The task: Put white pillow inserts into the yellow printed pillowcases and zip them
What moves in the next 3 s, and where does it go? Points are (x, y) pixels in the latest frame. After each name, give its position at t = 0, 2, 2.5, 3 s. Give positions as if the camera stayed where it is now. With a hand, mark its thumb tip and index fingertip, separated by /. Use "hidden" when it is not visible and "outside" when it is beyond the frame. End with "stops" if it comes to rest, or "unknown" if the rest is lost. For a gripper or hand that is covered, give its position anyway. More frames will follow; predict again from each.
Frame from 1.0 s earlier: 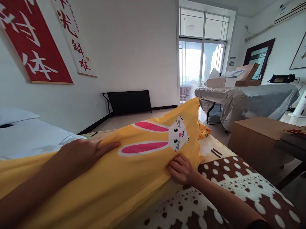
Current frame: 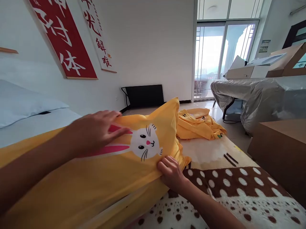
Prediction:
left hand: (126, 126)/(118, 116) (157, 108)/(146, 113) (104, 123)/(97, 140) (122, 151)/(125, 136)
right hand: (165, 167)/(162, 173) (177, 164)/(176, 163) (158, 180)/(151, 178) (153, 185)/(152, 184)

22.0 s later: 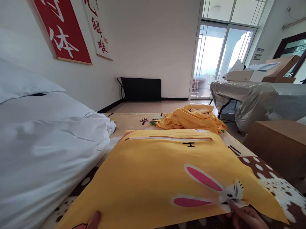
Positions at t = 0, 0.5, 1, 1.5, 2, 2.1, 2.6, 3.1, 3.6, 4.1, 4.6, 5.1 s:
pillow in yellow rabbit-print pillowcase: (165, 175) (167, 174) (170, 172) (167, 170) (166, 154) (167, 148) (166, 149) (169, 152) (168, 144) (166, 144) (163, 144) (159, 143)

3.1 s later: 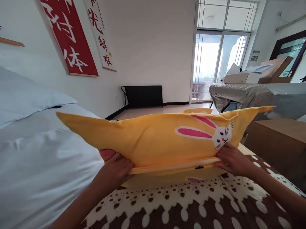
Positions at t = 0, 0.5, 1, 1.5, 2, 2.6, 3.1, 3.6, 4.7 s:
pillow in yellow rabbit-print pillowcase: (170, 151) (169, 145) (167, 144) (164, 144) (161, 144) (160, 143) (163, 143) (162, 142) (164, 141)
left hand: (132, 167)/(128, 172) (131, 156)/(132, 161) (127, 166)/(131, 167) (116, 155)/(122, 153) (124, 152)/(126, 156) (119, 155)/(122, 159) (116, 168)/(128, 162) (119, 165)/(128, 160) (130, 151)/(129, 156)
right hand: (216, 165)/(220, 162) (214, 151)/(215, 154) (154, 164)/(147, 157) (147, 155)/(142, 157) (148, 156)/(140, 157) (123, 156)/(123, 159) (128, 160)/(129, 161) (128, 159)/(129, 161) (141, 157)/(140, 162)

